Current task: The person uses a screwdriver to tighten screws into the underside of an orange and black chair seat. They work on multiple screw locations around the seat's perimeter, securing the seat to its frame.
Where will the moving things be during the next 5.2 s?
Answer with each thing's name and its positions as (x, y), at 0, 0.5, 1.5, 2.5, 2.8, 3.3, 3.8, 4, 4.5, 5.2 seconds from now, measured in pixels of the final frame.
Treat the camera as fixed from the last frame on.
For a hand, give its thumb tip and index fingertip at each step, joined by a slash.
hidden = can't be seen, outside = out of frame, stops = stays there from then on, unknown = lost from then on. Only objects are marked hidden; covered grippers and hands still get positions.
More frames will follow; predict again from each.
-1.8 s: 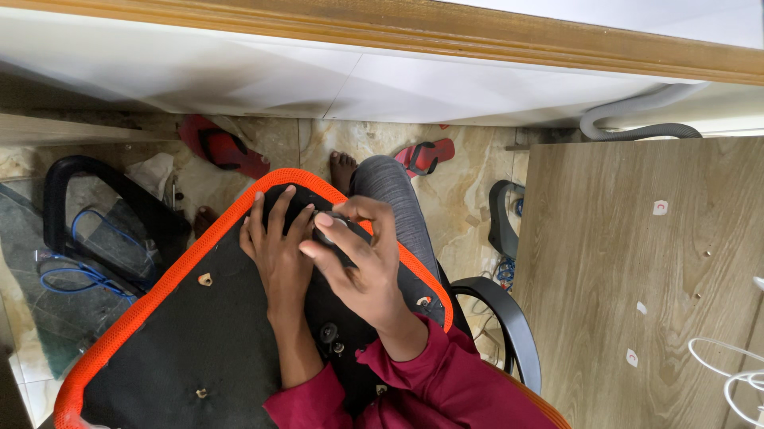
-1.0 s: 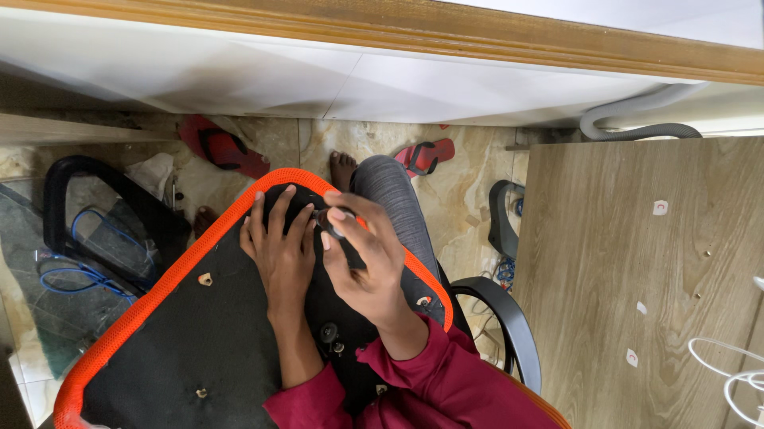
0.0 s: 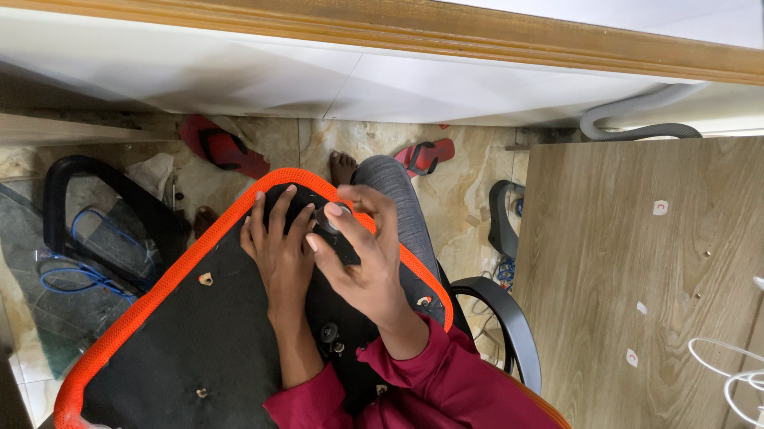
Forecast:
black and red screwdriver: (330, 218) (333, 219) (358, 200) (350, 205) stops
left hand: (309, 225)/(310, 208) (312, 223)/(313, 206) (324, 212)/(310, 207) (312, 218)/(305, 209) (313, 219)/(307, 210) (323, 218)/(305, 210) (320, 220)/(307, 206) (318, 216)/(308, 207) stops
right hand: (316, 238)/(336, 208) (328, 232)/(338, 205) (355, 149)/(352, 137) (346, 151)/(344, 140) stops

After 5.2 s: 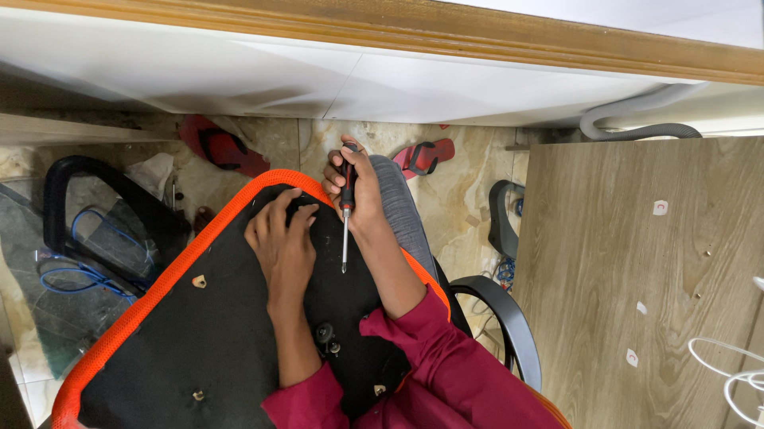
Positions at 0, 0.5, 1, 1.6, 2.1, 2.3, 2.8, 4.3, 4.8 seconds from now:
black and red screwdriver: (347, 204) (343, 207) (341, 208) (343, 203) (349, 198) (347, 199) (344, 200) (352, 199) (372, 196)
orange and black chair seat: (253, 334) (252, 336) (250, 340) (251, 338) (249, 329) (248, 329) (248, 332) (252, 329) (262, 319)
left hand: (310, 217)/(310, 203) (314, 221)/(301, 203) (311, 220)/(294, 209) (309, 217)/(298, 210) (316, 214)/(310, 205) (314, 216)/(304, 198) (314, 216)/(297, 204) (318, 214)/(307, 198) (335, 208)/(331, 196)
right hand: (345, 150)/(344, 139) (342, 153)/(341, 140) (338, 153)/(336, 142) (341, 150)/(337, 139) (350, 145)/(347, 133) (347, 144)/(345, 134) (343, 144)/(342, 135) (352, 145)/(349, 136) (376, 144)/(374, 135)

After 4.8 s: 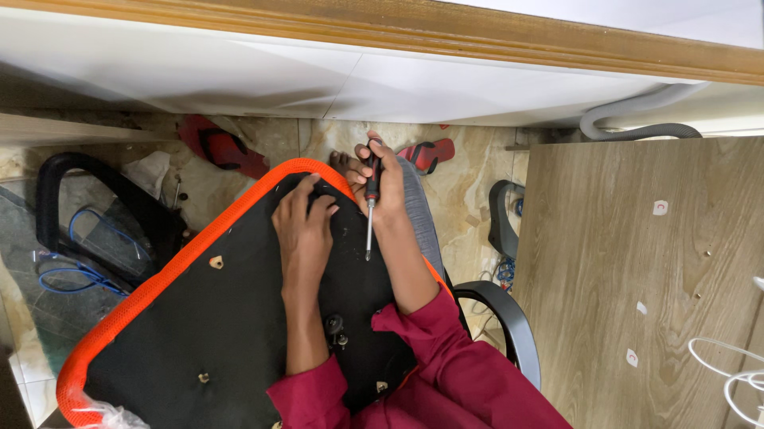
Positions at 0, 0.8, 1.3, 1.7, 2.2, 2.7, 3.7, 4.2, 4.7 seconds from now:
black and red screwdriver: (371, 197) (421, 190) (413, 199) (430, 198) (431, 199) (430, 183) stops
orange and black chair seat: (261, 318) (289, 297) (275, 306) (287, 289) (293, 288) (304, 285) (311, 293) stops
left hand: (335, 208)/(330, 196) (382, 198)/(375, 186) (368, 201)/(365, 192) (392, 194)/(379, 180) (395, 195)/(389, 183) (400, 186)/(392, 171) (389, 185)/(382, 173) stops
right hand: (375, 144)/(373, 136) (430, 141)/(427, 133) (424, 147)/(420, 137) (445, 149)/(443, 140) (450, 146)/(449, 135) (443, 128)/(442, 119) stops

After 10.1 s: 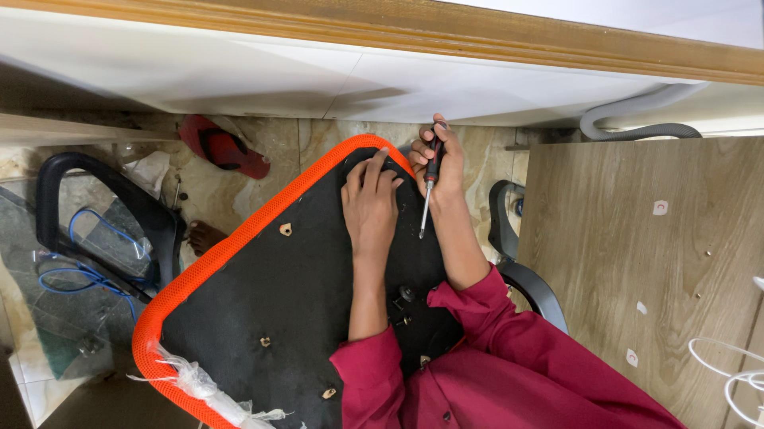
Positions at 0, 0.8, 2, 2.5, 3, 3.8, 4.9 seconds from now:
left hand: (398, 181)/(390, 173) (403, 181)/(391, 170) (396, 184)/(393, 172) (400, 186)/(392, 172) (397, 184)/(393, 174) (399, 185)/(392, 171) (378, 197)/(379, 179)
right hand: (439, 125)/(438, 116) (439, 125)/(438, 116) (440, 125)/(439, 116) (440, 124)/(438, 115) (441, 124)/(438, 115) (442, 126)/(440, 118) (489, 146)/(501, 133)

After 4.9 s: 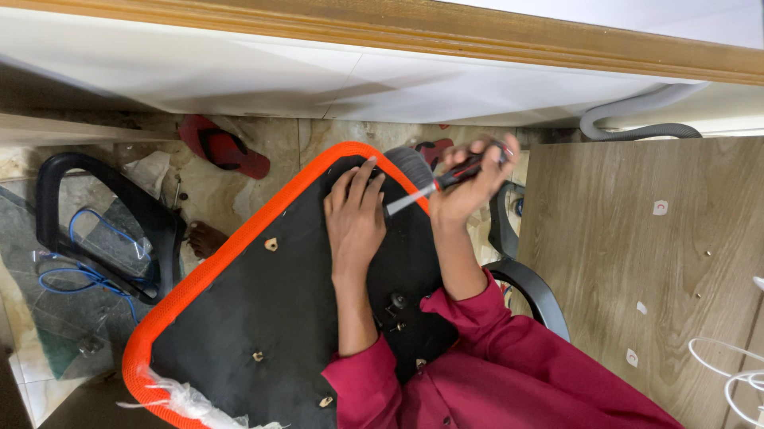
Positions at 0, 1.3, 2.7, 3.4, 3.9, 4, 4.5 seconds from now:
black and red screwdriver: (444, 181) (382, 211) (383, 209) stops
orange and black chair seat: (308, 299) (296, 316) stops
left hand: (378, 196)/(379, 179) (354, 205)/(349, 191) stops
right hand: (489, 145)/(502, 132) (366, 224)/(387, 209) (377, 225)/(401, 200) (385, 216)/(407, 192) (386, 212)/(409, 187) (383, 211)/(407, 190) (379, 217)/(405, 198)

